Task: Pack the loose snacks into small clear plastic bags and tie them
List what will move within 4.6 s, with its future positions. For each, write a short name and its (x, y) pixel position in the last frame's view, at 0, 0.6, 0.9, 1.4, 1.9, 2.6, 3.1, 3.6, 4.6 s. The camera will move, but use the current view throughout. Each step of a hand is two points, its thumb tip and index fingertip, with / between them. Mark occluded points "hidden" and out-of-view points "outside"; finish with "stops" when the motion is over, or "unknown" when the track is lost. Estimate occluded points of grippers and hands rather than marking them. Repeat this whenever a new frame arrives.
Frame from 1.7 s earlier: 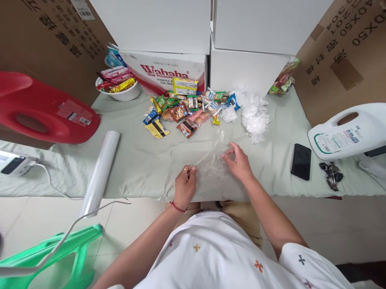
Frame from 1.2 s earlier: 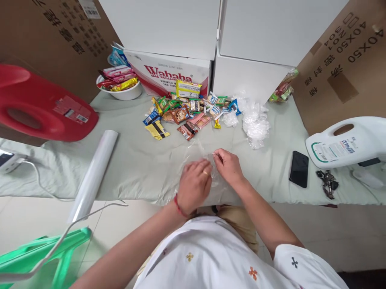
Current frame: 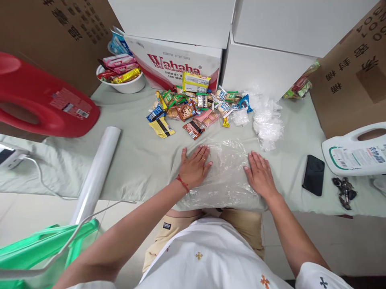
pink snack packet: (210, 119) (210, 119) (210, 119) hidden hidden (211, 167) (213, 165) stops
pink snack packet: (203, 116) (203, 116) (203, 116) (203, 116) (203, 116) (203, 116) (200, 119) (211, 143) (214, 160)
dark red-brown snack packet: (194, 128) (194, 128) (194, 128) (214, 123) (206, 121) hidden hidden (229, 130) (229, 130)
left hand: (210, 162)/(212, 149) (195, 163)/(197, 148) stops
right hand: (245, 167)/(247, 154) (235, 153)/(235, 143) (211, 130)/(214, 131) (211, 129)/(207, 116) (210, 124)/(203, 116) (217, 170)/(208, 157) (205, 121)/(202, 117) (212, 142)/(207, 139) (170, 112)/(169, 113)

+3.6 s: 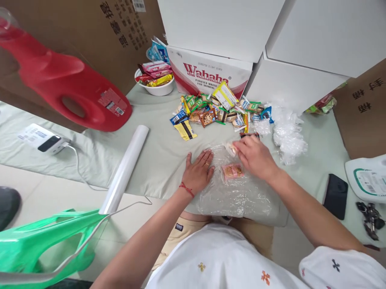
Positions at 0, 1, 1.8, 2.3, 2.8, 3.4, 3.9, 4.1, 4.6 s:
pink snack packet: (232, 149) (232, 167) (232, 167) (232, 167) (229, 190) (230, 190) (227, 191) (233, 177) (235, 175)
left hand: (213, 167)/(215, 154) (213, 167)/(214, 154) (210, 159)/(214, 153) (217, 150)/(220, 149) (227, 194)/(223, 184) (230, 178)/(230, 175) (231, 164)/(230, 165) (232, 159)/(231, 161) (236, 182)/(241, 181)
right hand: (236, 150)/(230, 146) (196, 116)/(194, 117) (254, 165)/(252, 166) (241, 149)/(239, 149) (245, 178)/(243, 181) (240, 188)/(239, 184) (240, 194)/(236, 192) (244, 185)/(239, 182) (245, 182)/(238, 176)

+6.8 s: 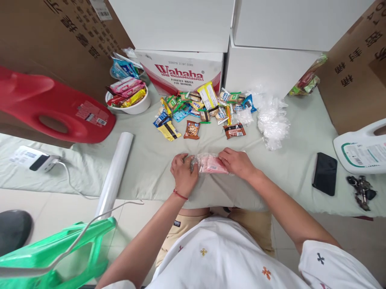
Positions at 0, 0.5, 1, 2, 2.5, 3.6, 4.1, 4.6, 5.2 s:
clear plastic wrap sheet: (212, 164) (214, 164) (226, 163) (228, 164) (231, 164) (223, 163) (227, 163) (220, 159) (219, 172)
pink snack packet: (213, 165) (214, 165) (217, 164) (224, 163) (225, 164) hidden (228, 163) (220, 160) (220, 173)
pink snack packet: (213, 165) (214, 165) (217, 164) (224, 164) (226, 165) hidden (226, 165) (219, 162) (221, 176)
left hand: (195, 164)/(194, 159) (194, 163)/(193, 165) (209, 162)/(210, 164) (219, 165)/(221, 154) (219, 167)/(222, 157) (217, 164)/(224, 154) (218, 167)/(224, 154) (215, 167)/(213, 143) (225, 167)/(222, 165)
right hand: (220, 158)/(220, 161) (225, 153)/(220, 150) (211, 165)/(205, 155) (245, 153)/(242, 148) (245, 159)/(246, 161) (217, 169)/(219, 155) (237, 174)/(230, 164) (221, 169)/(212, 158) (228, 172)/(226, 160)

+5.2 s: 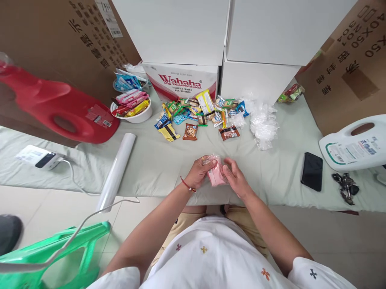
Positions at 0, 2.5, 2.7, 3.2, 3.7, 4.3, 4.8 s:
clear plastic wrap sheet: (215, 171) (295, 106) stops
pink snack packet: (215, 172) (294, 106) stops
crinkled clear plastic wrap sheet: hidden hidden hidden hidden hidden (237, 119) (223, 164)
left hand: (219, 162)/(216, 162) (133, 169)/(119, 171) (131, 180)/(117, 182) (153, 186)/(153, 182) (178, 184)/(181, 182) (186, 191)/(190, 190) (211, 168)/(214, 167)
right hand: (222, 167)/(221, 158) (276, 163)/(275, 161) (274, 164)/(273, 163) (272, 123)/(271, 124) (269, 127)/(272, 129) (239, 118)/(236, 114) (230, 165)/(234, 165)

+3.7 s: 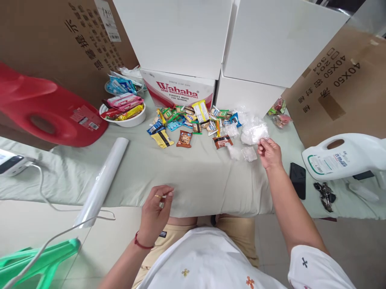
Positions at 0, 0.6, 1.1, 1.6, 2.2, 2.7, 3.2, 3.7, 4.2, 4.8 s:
crinkled clear plastic wrap sheet: hidden (231, 129) (217, 172) (221, 187) (220, 183) (215, 194) (210, 186) (204, 189) (206, 202) (199, 192)
left hand: (170, 193)/(173, 191) (178, 200)/(182, 199) (205, 177)/(208, 176) (211, 184)/(210, 188) (202, 188)/(199, 188) (209, 192)/(203, 199) (191, 186)/(190, 192) (169, 188)/(169, 191) (176, 211)/(177, 219) (183, 194)/(189, 201)
right hand: (260, 138)/(263, 141) (233, 129)/(230, 125) (224, 173)/(227, 174) (231, 189)/(230, 186) (239, 184)/(240, 182) (232, 186)/(230, 184) (227, 182)/(228, 181) (240, 180)/(240, 180) (212, 180)/(204, 164) (197, 192)/(194, 193)

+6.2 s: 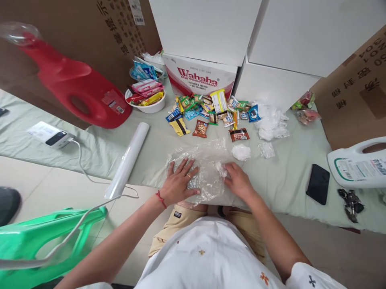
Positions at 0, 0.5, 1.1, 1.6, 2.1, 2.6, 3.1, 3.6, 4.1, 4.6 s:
dark red-brown snack packet: (239, 135) (239, 135) (233, 134) (229, 130) stops
crinkled clear plastic wrap sheet: (202, 170) (212, 172) (197, 169) stops
small crumpled plastic wad: (241, 153) (238, 151) (236, 146) stops
white and blue biscuit packet: (228, 120) (228, 120) (228, 120) (229, 117) (217, 142) (203, 169) stops
biscuit packet with dark stripe: hidden hidden hidden hidden hidden hidden hidden (217, 160) (198, 166) (200, 166)
left hand: (200, 192)/(199, 169) (209, 194)/(207, 167) (196, 186)/(195, 164) (195, 185)/(194, 163) unknown
right hand: (227, 178)/(223, 168) (238, 152)/(238, 138) (229, 129)/(232, 125) (225, 121)/(231, 120) unknown

